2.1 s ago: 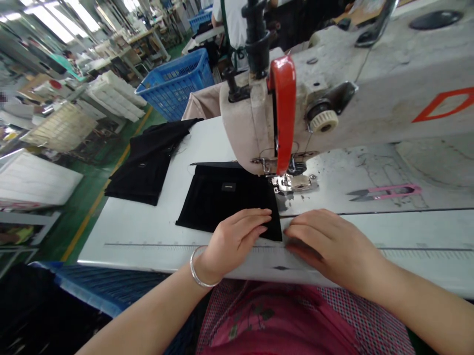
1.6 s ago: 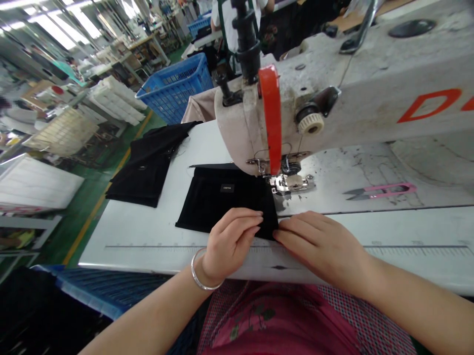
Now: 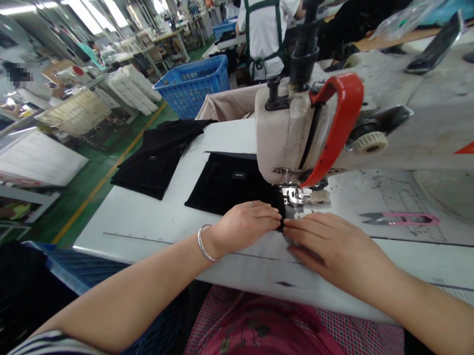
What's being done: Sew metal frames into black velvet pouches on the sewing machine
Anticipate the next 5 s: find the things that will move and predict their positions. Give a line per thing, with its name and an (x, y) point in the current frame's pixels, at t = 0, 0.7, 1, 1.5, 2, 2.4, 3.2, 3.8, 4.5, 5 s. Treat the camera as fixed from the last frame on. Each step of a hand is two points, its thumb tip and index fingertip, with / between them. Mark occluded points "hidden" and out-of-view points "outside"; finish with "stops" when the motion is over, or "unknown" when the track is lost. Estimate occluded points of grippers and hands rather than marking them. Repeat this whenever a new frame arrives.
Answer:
black velvet pouch: (237, 185) (233, 166) (234, 166) (247, 266) (256, 266) (256, 259) (246, 259) (248, 254) (241, 244) (244, 246)
left hand: (274, 227)/(282, 230) (274, 190)/(277, 193) (272, 189)/(276, 190) (268, 210)/(270, 188) (262, 210)/(283, 205) (248, 336)/(267, 271) (211, 304)/(235, 284) (267, 222)/(289, 212) (204, 224)/(207, 199) (266, 342)/(285, 328)
right hand: (294, 248)/(284, 234) (290, 218)/(285, 205) (297, 216)/(293, 210) (307, 206)/(306, 202) (296, 226)/(283, 218) (309, 238)/(291, 233) (284, 268)/(274, 240) (288, 260)/(274, 239) (273, 256)/(273, 256) (278, 331)/(275, 338)

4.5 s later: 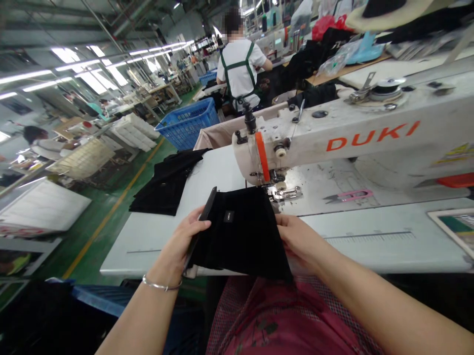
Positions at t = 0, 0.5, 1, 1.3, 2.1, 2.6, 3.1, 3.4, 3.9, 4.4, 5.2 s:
black velvet pouch: (241, 231) (245, 235) (246, 235) (245, 235) (246, 217) (244, 200) (241, 183) (239, 176) (238, 171) (228, 190) (238, 235)
left hand: (214, 220)/(213, 206) (269, 299)/(281, 286) (269, 298)/(279, 289) (269, 297)/(278, 289) (275, 269)/(281, 266) (270, 239)/(275, 237) (264, 211)/(270, 210) (263, 199)/(268, 199) (262, 193)/(265, 194) (263, 200)/(268, 197) (264, 215)/(270, 204)
right hand: (264, 233)/(265, 235) (278, 291)/(277, 301) (278, 297)/(277, 303) (278, 291)/(279, 308) (290, 271)/(277, 264) (287, 244)/(275, 239) (278, 217)/(273, 213) (277, 210)/(273, 202) (278, 208)/(273, 203) (279, 206)/(276, 206) (285, 198)/(287, 197)

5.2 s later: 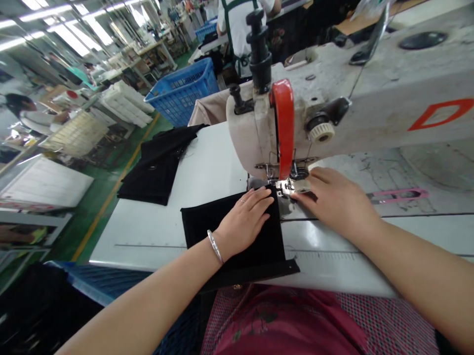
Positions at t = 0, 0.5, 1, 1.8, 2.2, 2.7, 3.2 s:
black velvet pouch: (236, 240) (236, 232) (236, 227) (234, 185) (232, 178) (233, 180) (231, 176)
left hand: (268, 215)/(277, 201) (270, 207)/(277, 195) (292, 279)/(290, 246) (272, 214)/(279, 204) (267, 205)/(273, 198) (271, 205)/(276, 206) (271, 195)/(276, 194)
right hand: (297, 195)/(299, 192) (294, 212)/(283, 211) (309, 243)/(303, 254) (297, 212)/(278, 202) (299, 199)/(292, 195) (289, 211)/(282, 208) (288, 203)/(284, 202)

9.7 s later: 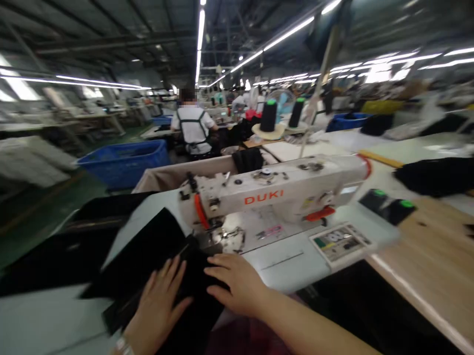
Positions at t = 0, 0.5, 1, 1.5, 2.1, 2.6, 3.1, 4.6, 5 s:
black velvet pouch: (164, 281) (169, 311) (166, 350) (165, 350) outside (175, 344) outside outside outside
right hand: (212, 285)/(206, 268) (212, 300)/(207, 292) (202, 319)/(190, 315) (202, 326)/(202, 319) (214, 320)/(216, 320) (203, 341)/(185, 344) (200, 338)/(191, 341) (198, 321)/(200, 321) (196, 328)/(171, 335)

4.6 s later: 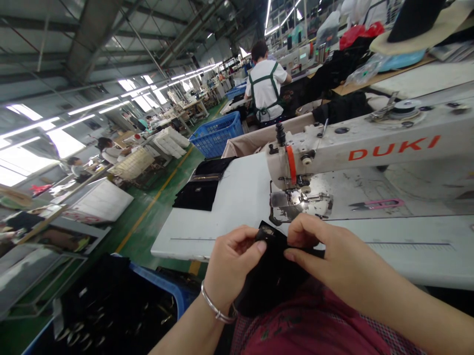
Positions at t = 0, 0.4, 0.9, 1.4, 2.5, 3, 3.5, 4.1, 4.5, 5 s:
black velvet pouch: (270, 270) (254, 287) (261, 224) (260, 216) stops
left hand: (267, 242)/(269, 239) (269, 231)/(271, 234) (281, 191)/(282, 191) (287, 202)/(293, 201) (287, 205)/(294, 203) (258, 233)/(273, 217) (294, 244)/(299, 234) (280, 226)/(287, 223) (284, 233)/(295, 227) (291, 240)/(299, 234)
right hand: (293, 252)/(296, 252) (286, 258)/(268, 253) (294, 211)/(284, 210) (298, 212)/(290, 210) (299, 214)/(292, 214) (305, 233)/(290, 225) (322, 215)/(310, 209) (310, 258)/(303, 241) (311, 251)/(306, 253) (311, 252)/(302, 247)

